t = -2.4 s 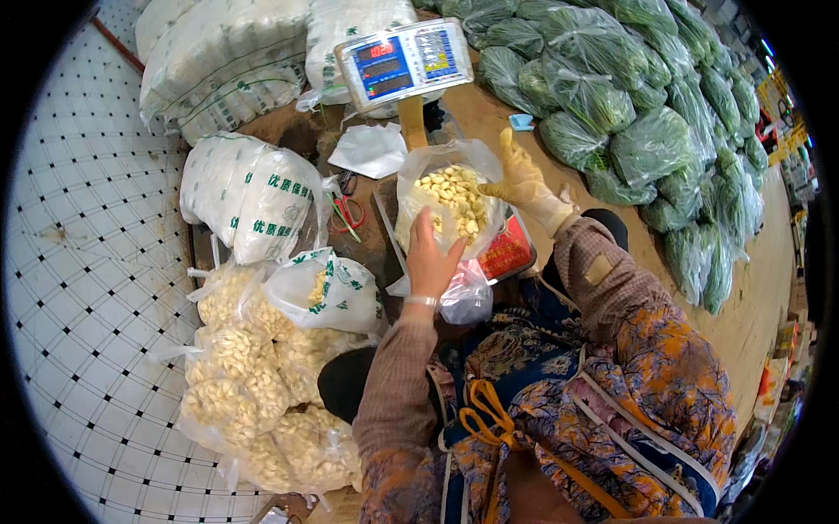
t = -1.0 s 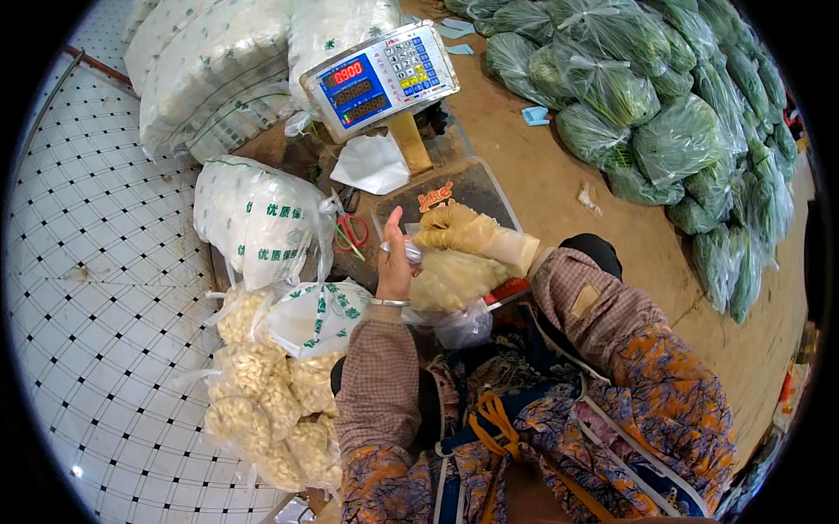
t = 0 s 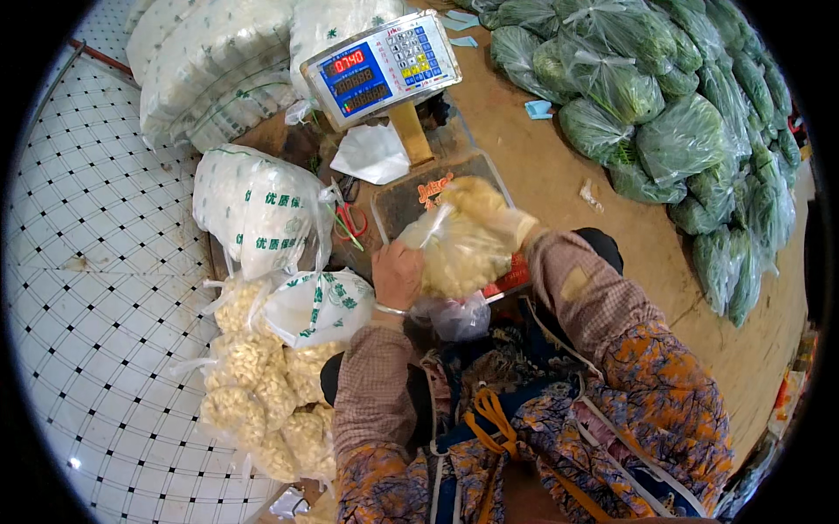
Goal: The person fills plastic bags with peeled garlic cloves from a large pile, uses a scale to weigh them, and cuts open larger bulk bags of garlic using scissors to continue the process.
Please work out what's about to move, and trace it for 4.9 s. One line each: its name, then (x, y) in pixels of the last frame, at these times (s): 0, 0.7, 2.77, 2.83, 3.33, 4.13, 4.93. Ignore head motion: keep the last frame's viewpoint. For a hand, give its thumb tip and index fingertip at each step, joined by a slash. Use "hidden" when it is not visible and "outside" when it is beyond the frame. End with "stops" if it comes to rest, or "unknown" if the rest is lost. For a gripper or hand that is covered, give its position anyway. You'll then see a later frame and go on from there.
clear plastic bag of peeled garlic: (456, 252) (450, 252) (453, 250) (452, 250) (459, 244) (340, 319) (371, 473)
left hand: (423, 256)/(412, 259) (445, 251)/(436, 237) (409, 218)/(421, 216) (410, 219)/(419, 213) (429, 245)/(423, 226) (303, 278)/(317, 275) (345, 490)/(357, 491)
right hand: (451, 192)/(445, 193) (458, 215)/(463, 214) (447, 229)/(454, 222) (447, 227)/(454, 220) (448, 209)/(445, 204) (473, 195)/(463, 185) (482, 205)/(480, 207)

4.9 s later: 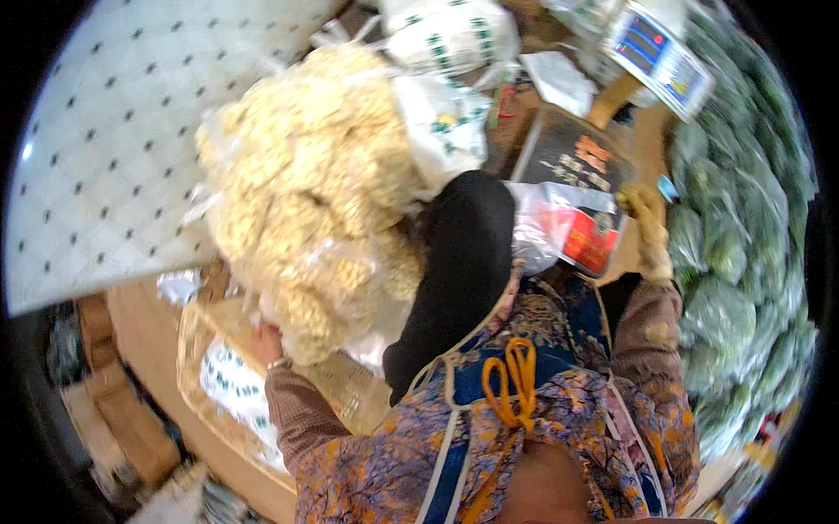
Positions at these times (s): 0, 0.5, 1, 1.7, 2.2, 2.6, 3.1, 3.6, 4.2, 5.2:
clear plastic bag of peeled garlic: (305, 318) (344, 314) hidden hidden hidden hidden hidden hidden hidden hidden
clear plastic bag: (548, 223) (543, 214) (570, 214) (605, 230) (631, 267) (619, 231) (640, 260) (635, 196) (603, 177) (675, 158)
white garlic pouch with green print: (443, 124) (443, 124) (443, 124) (443, 124) (443, 124) (443, 124) (443, 124) (443, 124) (443, 124) (505, 117)
left hand: (263, 317)/(273, 327) (350, 203)/(349, 189) (552, 193)/(546, 189) (580, 202)/(565, 186) (566, 212)/(575, 174) (482, 135)/(485, 130) (474, 166)/(504, 171) (533, 145)/(528, 128) (559, 234)/(561, 214) (470, 139)/(488, 133)
right hand: (630, 191)/(624, 191) (573, 211)/(582, 195) (625, 187)/(623, 181) (596, 208)/(594, 216) (640, 210)/(632, 214) (636, 233)/(644, 218) (626, 217)/(620, 201) (631, 220)/(640, 200) (589, 197)/(591, 181) (514, 162)/(566, 95)

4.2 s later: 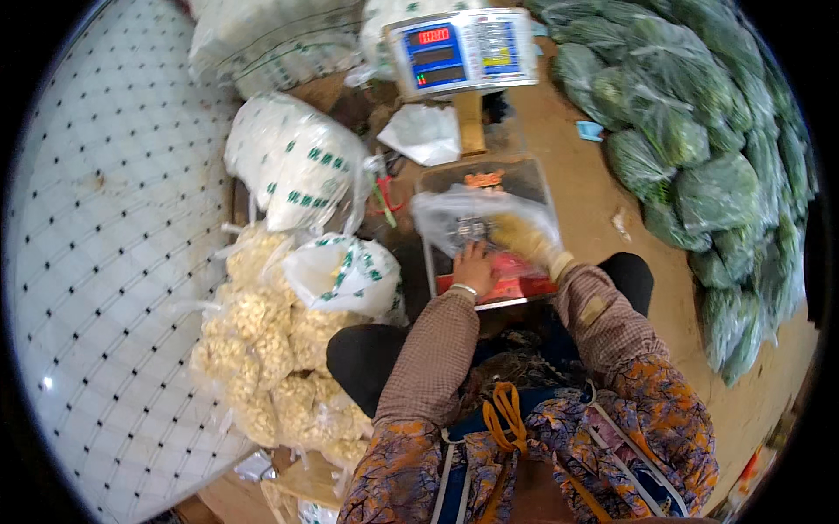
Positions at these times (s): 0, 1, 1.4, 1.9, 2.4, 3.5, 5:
clear plastic bag: (482, 223) (406, 302) (406, 302) (406, 302) (487, 207) (481, 196) (439, 218)
white garlic pouch with green print: (343, 275) (347, 276) (454, 321) (502, 281) (496, 274) (492, 242) (495, 207)
left hand: (499, 277)/(492, 256) (327, 323)/(331, 316) (412, 415)/(424, 422) (470, 255)/(477, 250) (433, 212)/(408, 190) (461, 272)/(437, 267) (418, 211)/(426, 216)
right hand: (494, 236)/(488, 219) (385, 294)/(384, 201) (491, 276)/(498, 215) (523, 264)/(519, 242) (496, 269)/(490, 234) (518, 280)/(544, 263) (528, 199)/(517, 196)

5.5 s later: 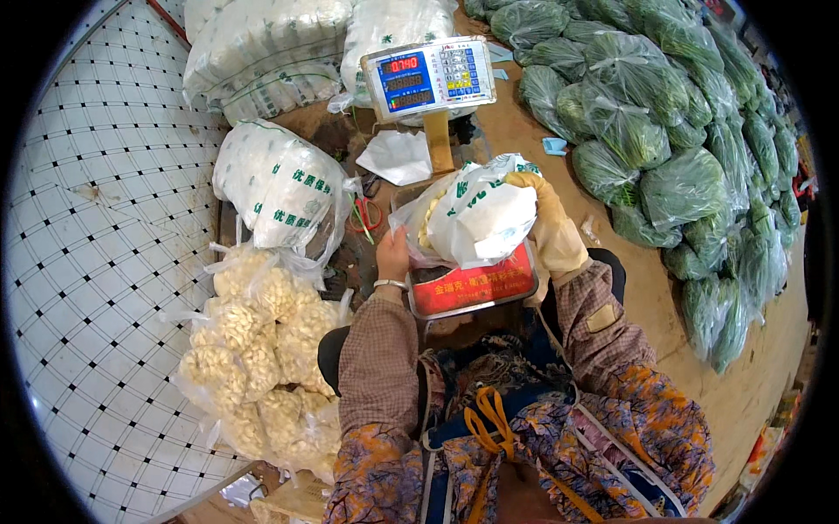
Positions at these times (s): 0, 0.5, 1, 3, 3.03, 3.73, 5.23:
clear plastic bag: (419, 223) (459, 216) stops
white garlic pouch with green print: (480, 214) (485, 257) (472, 267) (365, 278) (364, 278) (349, 282) (330, 252)
left hand: (399, 229)/(408, 227) (433, 257)/(478, 258) (446, 229)/(465, 230) (335, 281)/(331, 286) (332, 282)/(329, 288) (307, 289)/(306, 292) (439, 259)/(414, 243)
right hand: (519, 181)/(509, 179) (494, 297)/(485, 268) (495, 348)/(485, 327) (353, 281)/(342, 275) (352, 281)/(343, 277) (342, 290)/(341, 282) (477, 215)/(476, 183)

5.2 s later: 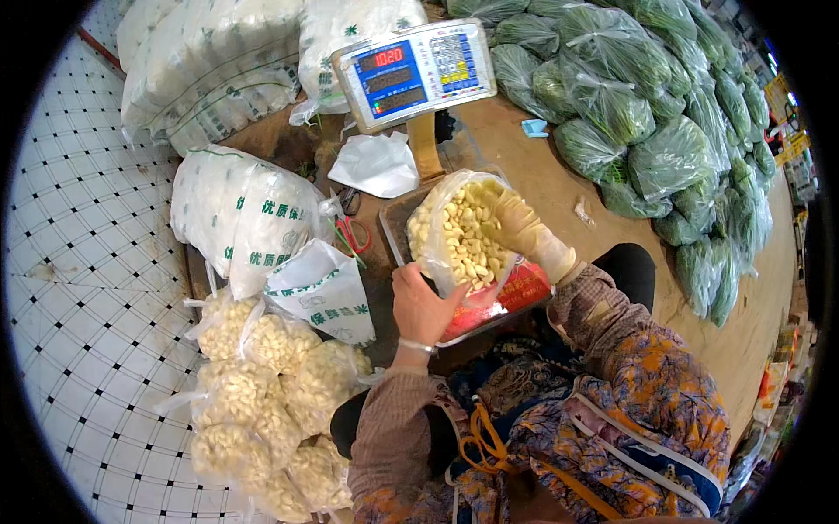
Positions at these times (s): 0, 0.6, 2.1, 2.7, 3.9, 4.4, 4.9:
clear plastic bag: (461, 233) (519, 263) (512, 306) (471, 285) (497, 290) (505, 288) (466, 289)
left hand: (451, 283)/(419, 270) (386, 269)/(380, 259) (448, 281)/(449, 277) (426, 307)/(418, 312) (458, 275)/(469, 279) (477, 283)/(474, 277) (473, 285)/(469, 279)
right hand: (482, 224)/(476, 188) (592, 196)/(585, 184) (468, 281)/(457, 272) (485, 239)/(483, 238) (474, 268)/(473, 268) (492, 279)/(476, 271) (471, 248)/(467, 247)

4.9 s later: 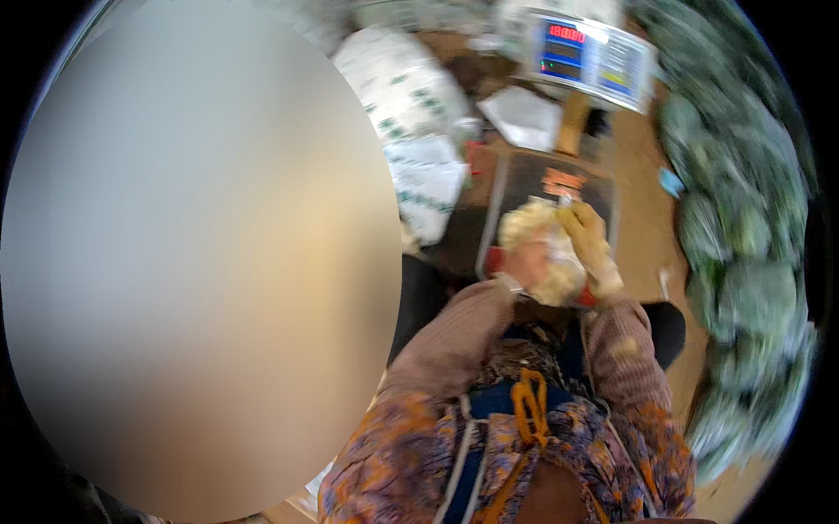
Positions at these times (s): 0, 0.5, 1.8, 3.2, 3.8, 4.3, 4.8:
clear plastic bag: (541, 252) (327, 300) hidden hidden hidden hidden hidden
empty clear plastic bag: hidden hidden (531, 124) (496, 100) (509, 205) (535, 237) (546, 251)
left hand: (548, 257)/(549, 252) (318, 310)/(322, 325) (524, 230)/(524, 214) (502, 166)/(486, 152) (482, 227)/(487, 204) (537, 266)/(514, 239) (457, 228)/(450, 223)
right hand: (567, 222)/(564, 221) (610, 214)/(600, 208) (541, 140)/(543, 137) (495, 119)/(500, 118) (552, 232)/(527, 233) (557, 232)/(558, 223) (629, 252)/(630, 252)

